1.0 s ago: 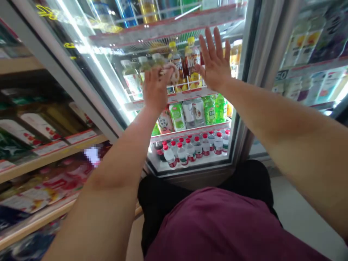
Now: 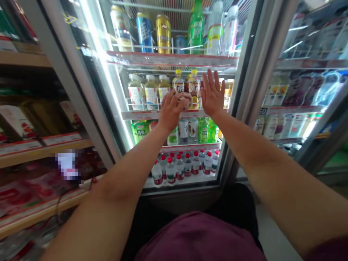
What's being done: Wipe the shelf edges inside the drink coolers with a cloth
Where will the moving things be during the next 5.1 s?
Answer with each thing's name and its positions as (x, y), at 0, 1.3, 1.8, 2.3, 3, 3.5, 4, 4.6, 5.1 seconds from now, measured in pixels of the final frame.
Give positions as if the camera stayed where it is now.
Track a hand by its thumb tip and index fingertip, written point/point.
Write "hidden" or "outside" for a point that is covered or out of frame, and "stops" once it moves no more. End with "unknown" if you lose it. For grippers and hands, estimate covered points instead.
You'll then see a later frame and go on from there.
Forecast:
beige patterned cloth: (184, 100) (191, 109) (169, 72) (165, 81) (153, 94) (138, 92) (126, 100) (131, 110) (131, 105)
left hand: (179, 105)/(187, 100) (186, 111)/(195, 112) (167, 82)/(176, 75) (162, 92)/(169, 83) (147, 101)/(157, 92) (135, 100)/(140, 90) (126, 107)/(131, 97) (128, 115)/(133, 106) (130, 112)/(137, 102)

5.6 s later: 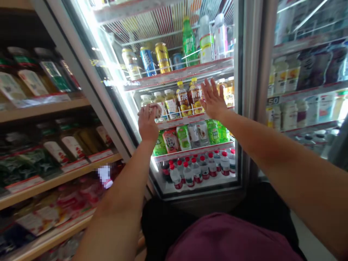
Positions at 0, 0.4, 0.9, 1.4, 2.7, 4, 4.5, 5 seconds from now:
beige patterned cloth: (154, 111) (164, 107) (175, 115) (181, 117) (183, 117) (190, 114) (180, 104) (176, 106)
left hand: (153, 119)/(157, 108) (161, 116)/(167, 105) (171, 120)/(179, 112) (176, 122)/(186, 116) (177, 121)/(188, 118) (182, 118)/(193, 114) (175, 113)/(184, 103) (169, 115)/(178, 104)

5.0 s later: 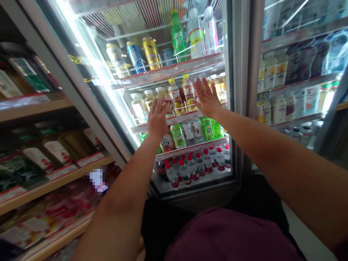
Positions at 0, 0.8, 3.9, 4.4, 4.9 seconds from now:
beige patterned cloth: (167, 105) (160, 116) hidden hidden (146, 30)
left hand: (161, 114)/(170, 103) (156, 123)/(164, 113) unknown

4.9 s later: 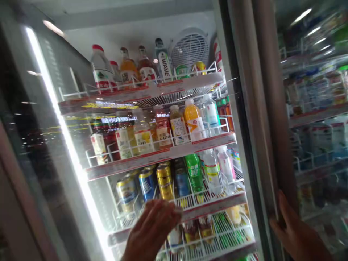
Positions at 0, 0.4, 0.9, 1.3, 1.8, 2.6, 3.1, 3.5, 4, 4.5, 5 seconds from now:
beige patterned cloth: (175, 212) (163, 159) (169, 121) (164, 120) (154, 83) (137, 90) (141, 95) (143, 90) (138, 97) (148, 78) (140, 116)
left hand: (164, 224)/(179, 218) (154, 165)/(165, 145) (120, 148)/(109, 125) (107, 145)/(94, 118) (99, 135)/(91, 110) (98, 112)/(92, 90) (113, 116)/(103, 87) (114, 123)/(106, 94) (122, 125)/(108, 96) (120, 127)/(107, 97) (123, 126)/(108, 97)
right hand: (273, 215)/(282, 196) (259, 202)/(265, 191) (184, 128)/(162, 121) (182, 130)/(161, 125) (163, 100)/(146, 83) (136, 99)/(131, 92) (150, 104)/(140, 92) (160, 104)/(139, 90) (148, 106)/(132, 95) (157, 93)/(145, 79) (154, 124)/(138, 114)

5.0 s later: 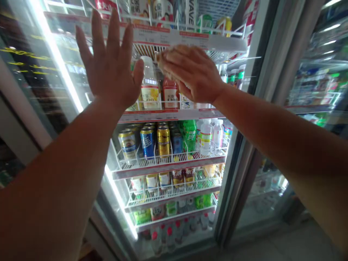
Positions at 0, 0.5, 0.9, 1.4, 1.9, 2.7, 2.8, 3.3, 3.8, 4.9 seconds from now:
beige patterned cloth: (164, 61) (179, 43) (191, 37) (179, 51) (169, 73) (169, 78) (177, 65) (166, 56) (159, 76) (164, 79)
left hand: (138, 70)/(132, 22) (139, 71)/(133, 24) (140, 71)/(132, 23) (139, 69)/(133, 26) (140, 65)/(132, 26) (142, 61)/(129, 25) (138, 69)/(129, 30) (142, 67)/(135, 31) (140, 64)/(135, 30) (135, 61)/(131, 43)
right hand: (177, 75)/(160, 59) (187, 60)/(173, 45) (198, 53)/(181, 31) (186, 65)/(173, 54) (178, 85)/(164, 75) (180, 87)/(163, 77) (181, 76)/(167, 60) (171, 68)/(161, 56) (168, 92)/(149, 81) (173, 92)/(159, 82)

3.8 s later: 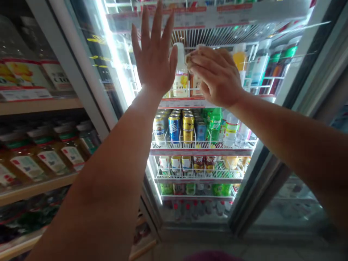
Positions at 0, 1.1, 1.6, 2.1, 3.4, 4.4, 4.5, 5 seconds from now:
beige patterned cloth: (192, 60) (197, 63) (195, 63) (193, 62) (196, 68) (202, 52) (207, 47) (237, 46)
left hand: (174, 50)/(172, 14) (169, 47)/(166, 30) unknown
right hand: (200, 77)/(182, 66) (204, 77)/(191, 67) unknown

